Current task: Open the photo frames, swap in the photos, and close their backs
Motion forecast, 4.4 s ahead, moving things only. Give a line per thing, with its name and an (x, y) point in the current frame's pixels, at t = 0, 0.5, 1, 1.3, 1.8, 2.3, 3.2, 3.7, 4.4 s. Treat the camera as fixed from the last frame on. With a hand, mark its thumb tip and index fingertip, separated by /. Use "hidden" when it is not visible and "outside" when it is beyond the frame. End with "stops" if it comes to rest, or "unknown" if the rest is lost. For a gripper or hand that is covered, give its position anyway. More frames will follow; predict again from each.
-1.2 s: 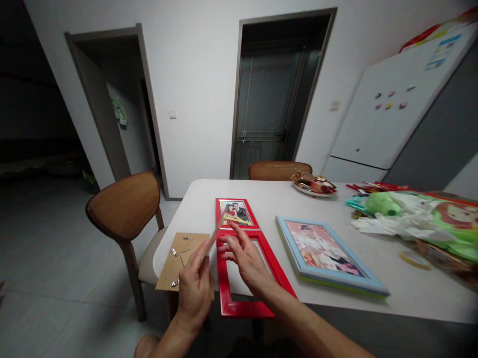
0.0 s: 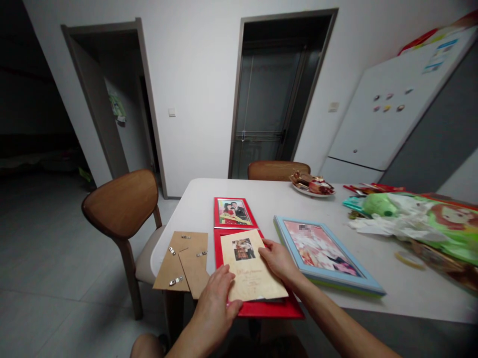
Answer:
brown frame backing board: (184, 261) (184, 261) (185, 255) (226, 263) (250, 267) (248, 266) (246, 260) (244, 263) (245, 271)
left hand: (235, 303)/(236, 278) (206, 306)/(210, 271) (171, 281)/(173, 263) (216, 291)/(216, 272) (239, 300)/(240, 293) (244, 320)/(241, 295) (239, 316)/(238, 284) (238, 320)/(236, 288) (239, 327)/(238, 292)
right hand: (262, 250)/(254, 240) (258, 252)/(261, 249) (193, 285)/(193, 261) (251, 286)/(239, 266) (269, 293)/(259, 277) (262, 263)/(261, 265) (246, 286)/(236, 280) (229, 260)/(226, 263) (237, 232)/(240, 237)

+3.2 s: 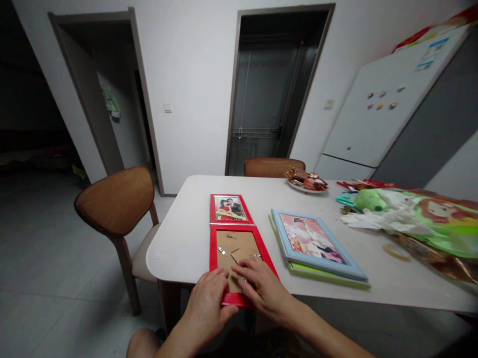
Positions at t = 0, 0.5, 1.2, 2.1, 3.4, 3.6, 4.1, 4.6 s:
red photo frame: (240, 263) (241, 264) (240, 266) (238, 264) (313, 230) (318, 227) (318, 236) (323, 237)
brown frame backing board: (239, 255) (239, 257) (239, 265) (238, 260) hidden hidden hidden hidden
purple wedding photo: hidden hidden hidden hidden (312, 229) (318, 226) (317, 236) (324, 236)
left hand: (233, 309)/(232, 278) (232, 313)/(230, 282) (233, 319)/(232, 286) (227, 310)/(229, 294) (299, 244)/(278, 218) (302, 245)/(291, 227) (304, 256)/(296, 240) (262, 251)/(255, 233)
right hand: (240, 279)/(230, 275) (224, 256)/(221, 258) (232, 227)/(235, 233) (248, 319)/(236, 302) (327, 234)/(320, 232) (334, 228)/(328, 225) (337, 235)/(335, 228) (279, 229)/(274, 218)

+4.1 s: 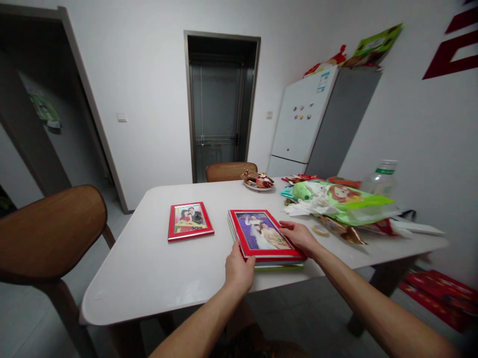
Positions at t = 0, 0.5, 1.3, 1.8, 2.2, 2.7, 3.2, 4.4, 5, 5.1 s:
red photo frame: (190, 221) (190, 221) (193, 257) (185, 250) (174, 265) (182, 269) stops
brown frame backing board: hidden hidden hidden hidden (170, 264) (176, 268) (176, 268) (181, 272) stops
photo of couple with red dress: (189, 219) (189, 219) (193, 254) (181, 245) hidden hidden hidden hidden hidden hidden
left hand: (252, 255)/(245, 241) (218, 259)/(211, 242) (197, 306)/(198, 276) (174, 293)/(168, 269) (154, 299)/(139, 275) (163, 312)/(152, 286) (166, 314)/(164, 289) (170, 315)/(166, 299) (169, 316)/(166, 303) (171, 314)/(167, 304)
right hand: (278, 228)/(278, 222) (231, 233)/(227, 223) (215, 283)/(206, 273) (205, 259)/(204, 239) (185, 283)/(178, 269) (188, 289)/(178, 283) (180, 294)/(173, 297) (174, 251)/(172, 250) (197, 256)/(193, 257) (192, 262)/(190, 258)

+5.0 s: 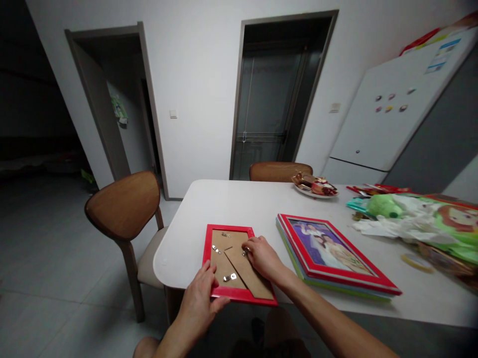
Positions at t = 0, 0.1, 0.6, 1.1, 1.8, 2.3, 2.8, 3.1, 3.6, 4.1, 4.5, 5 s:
brown frame backing board: (235, 260) (235, 259) (236, 252) (191, 252) (168, 257) stops
photo of couple with red dress: hidden hidden hidden (236, 257) (242, 257) (224, 237) (204, 257) (207, 259) (207, 254) (202, 241) (244, 258) (243, 257)
left hand: (226, 297)/(222, 284) (227, 296)/(223, 286) (228, 290)/(222, 262) (179, 256)/(178, 247) (235, 280)/(231, 253) (228, 267)/(232, 240) (183, 271)/(178, 257) (186, 275)/(182, 258) (211, 288)/(214, 259) (197, 243)/(197, 234) (216, 259)/(207, 245) (224, 284)/(225, 261)
right hand: (249, 250)/(243, 250) (245, 255)/(241, 250) (246, 260)/(241, 243) (253, 253)/(251, 241) (264, 251)/(261, 232) (257, 248)/(259, 226) (263, 259)/(261, 244) (263, 261)/(259, 249) (223, 255)/(225, 236) (227, 247)/(228, 238) (256, 247)/(250, 234) (254, 246)/(244, 236)

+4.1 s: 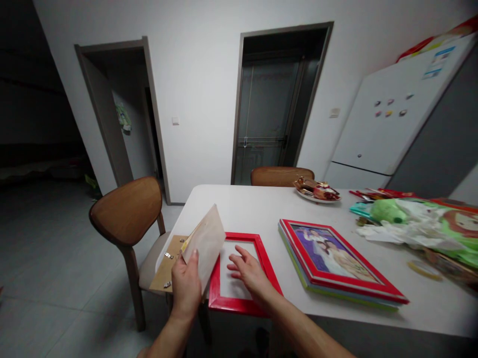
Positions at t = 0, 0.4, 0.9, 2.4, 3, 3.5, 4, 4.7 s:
brown frame backing board: (169, 263) (169, 263) (169, 263) (214, 262) (245, 260) (242, 262) stops
photo of couple with red dress: (204, 247) (246, 264) (245, 263) (249, 254) hidden hidden hidden hidden
left hand: (199, 248)/(199, 239) (218, 265)/(209, 250) (227, 290)/(227, 267) (197, 290)/(200, 267) (230, 289)/(233, 276) (239, 309)/(238, 292) (238, 308)/(238, 293) (237, 309)/(236, 283)
right hand: (229, 253)/(230, 243) (258, 253)/(251, 240) (256, 252)/(246, 242) (231, 288)/(222, 265) (260, 284)/(251, 272) (257, 280)/(250, 272) (259, 259)/(251, 259) (259, 263)/(252, 261)

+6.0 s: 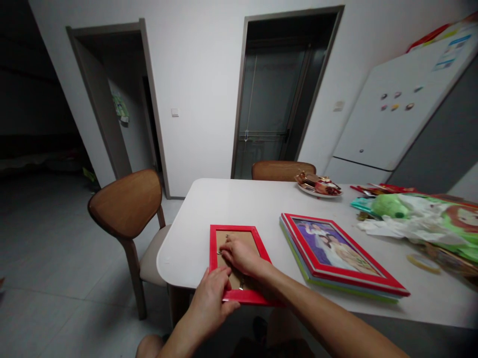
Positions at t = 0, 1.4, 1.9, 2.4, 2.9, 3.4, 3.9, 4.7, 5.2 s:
red photo frame: (336, 251) (336, 251) (336, 251) (310, 257) (244, 225) stops
red photo frame: (240, 262) (311, 229) (344, 239) (307, 230) (245, 205) (245, 204) (245, 204) (242, 213) (276, 247)
brown frame backing board: (240, 257) hidden hidden hidden hidden hidden hidden hidden (271, 247)
photo of couple with red dress: hidden (300, 220) (343, 238) (307, 228) (246, 203) (246, 201) (246, 201) (242, 210) hidden
light blue photo frame: (342, 285) (342, 285) (342, 285) (304, 265) (243, 230) stops
green photo frame: (342, 291) (342, 291) (342, 291) (305, 270) (244, 233) stops
left hand: (237, 303)/(235, 272) (299, 270)/(274, 235) (326, 262)/(316, 242) (278, 260)/(273, 236) (228, 218)/(225, 215) (235, 218)/(217, 195) (248, 205)/(245, 197) (233, 225)/(236, 231) (265, 280)/(268, 258)

